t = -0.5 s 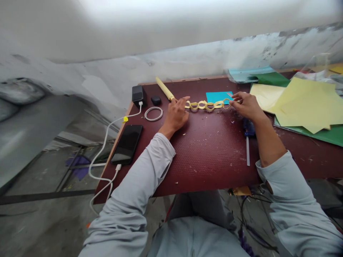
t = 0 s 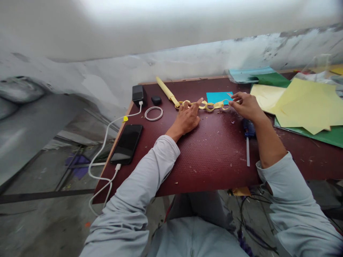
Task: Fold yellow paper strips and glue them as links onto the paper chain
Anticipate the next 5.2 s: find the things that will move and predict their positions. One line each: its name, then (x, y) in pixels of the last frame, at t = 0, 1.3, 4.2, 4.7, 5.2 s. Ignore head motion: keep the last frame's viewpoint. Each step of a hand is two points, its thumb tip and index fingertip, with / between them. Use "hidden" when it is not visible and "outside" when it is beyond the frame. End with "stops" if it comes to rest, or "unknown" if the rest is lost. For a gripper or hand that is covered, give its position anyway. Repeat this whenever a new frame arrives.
yellow paper chain with rolled handle: (203, 105) (208, 105) (202, 91) stops
small yellow paper sheet: (266, 96) (266, 96) (260, 56) (187, 106) (202, 111)
left hand: (195, 116)/(202, 99) (220, 118)/(229, 98) (193, 92)/(196, 92) (182, 109)/(181, 100) (186, 101)/(198, 109)
right hand: (229, 103)/(230, 99) (228, 100)/(227, 100) (248, 93)/(239, 97) (204, 125)/(201, 127) (210, 111)/(212, 112)

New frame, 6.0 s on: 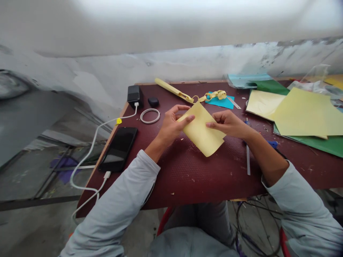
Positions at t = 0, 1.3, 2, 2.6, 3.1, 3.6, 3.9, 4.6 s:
left hand: (196, 116)/(190, 109) (198, 117)/(189, 110) (199, 118)/(193, 113) (196, 114)/(194, 115) (192, 112)/(194, 120) (191, 111)/(193, 120) (190, 111)/(191, 119) (194, 112)/(193, 124)
right hand: (205, 125)/(214, 129) (205, 119)/(211, 128) (207, 115)/(214, 125) (213, 109)/(214, 117) stops

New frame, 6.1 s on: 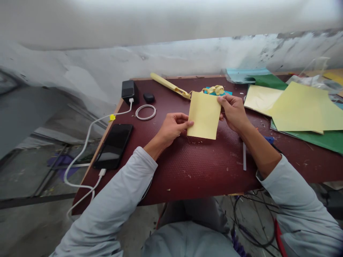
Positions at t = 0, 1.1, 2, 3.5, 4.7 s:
small yellow paper sheet: (204, 116) (198, 106) (202, 101) (199, 106) (196, 113)
left hand: (198, 123)/(191, 121) (192, 116)/(185, 115) (195, 120)/(187, 118) (190, 111)/(186, 118) (187, 108)/(183, 113)
right hand: (215, 96)/(219, 105) (205, 111)/(209, 120) (209, 108)/(214, 117) (206, 113)/(211, 120) (204, 119)/(206, 124)

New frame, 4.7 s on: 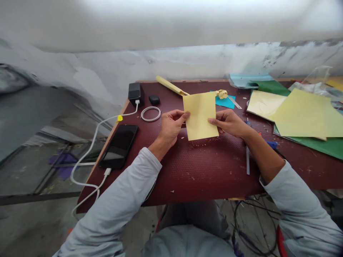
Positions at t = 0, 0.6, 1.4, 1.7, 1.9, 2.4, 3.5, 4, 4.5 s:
small yellow paper sheet: (200, 116) (199, 122) (205, 115) (209, 117) (206, 110) (207, 101) (213, 100) (208, 99) (206, 98)
left hand: (193, 111)/(188, 116) (187, 107)/(182, 112) (189, 112)/(185, 112) (197, 120)/(194, 120) (196, 118)/(192, 116) (203, 125)/(199, 122) (207, 130)/(203, 131) (201, 125)/(198, 128) (196, 122)/(193, 125)
right hand: (208, 122)/(210, 128) (208, 126)/(209, 132) (218, 109)/(220, 113) (221, 105)/(223, 108) (220, 107)/(219, 107) (216, 112)/(220, 115) (206, 127)/(210, 125) (220, 112)/(224, 113) (226, 108)/(229, 108)

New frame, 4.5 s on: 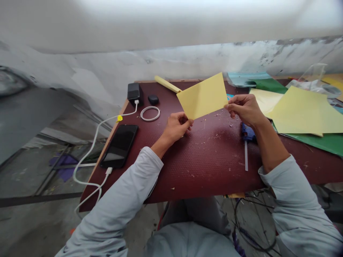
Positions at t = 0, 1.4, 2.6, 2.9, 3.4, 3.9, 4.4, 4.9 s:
small yellow paper sheet: (204, 96) (205, 121) (211, 99) (213, 101) (213, 101) (203, 98) (204, 97) (221, 103)
left hand: (195, 121)/(192, 123) (192, 116)/(197, 109) (200, 117)/(197, 115) (204, 126)/(202, 124) (204, 130)/(200, 131) (193, 123)/(188, 126) (201, 127)/(199, 129) (201, 127)/(200, 130)
right hand: (225, 106)/(227, 107) (215, 114)/(210, 108) (205, 120)/(208, 120) (202, 127)/(206, 128) (204, 126)/(208, 123) (228, 108)/(233, 108) (205, 129)/(205, 125) (206, 127)/(207, 124)

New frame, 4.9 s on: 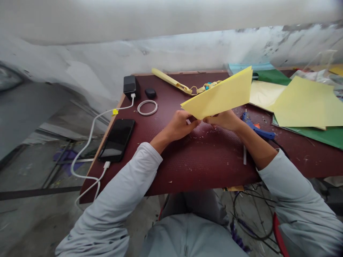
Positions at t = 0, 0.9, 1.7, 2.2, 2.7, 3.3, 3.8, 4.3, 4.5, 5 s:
small yellow paper sheet: (221, 95) (223, 90) (208, 88) (205, 93) (205, 105) (202, 109) (208, 112) (213, 112) (216, 113) (209, 124)
left hand: (200, 121)/(198, 124) (199, 121)/(198, 123) (188, 115)/(188, 117) (191, 116)/(188, 117) (191, 108)/(186, 111) (190, 102)/(179, 103) (191, 105)/(185, 102) (190, 100)/(185, 112) (196, 114)/(188, 114) (194, 119)/(190, 113)
right hand: (205, 121)/(206, 118) (205, 121)/(208, 120) (222, 105)/(229, 104) (226, 102)/(231, 102) (221, 109)/(226, 107) (216, 102)/(212, 98) (215, 105)/(219, 106) (217, 100)/(224, 105) (219, 99)/(225, 104) (222, 91)/(223, 98)

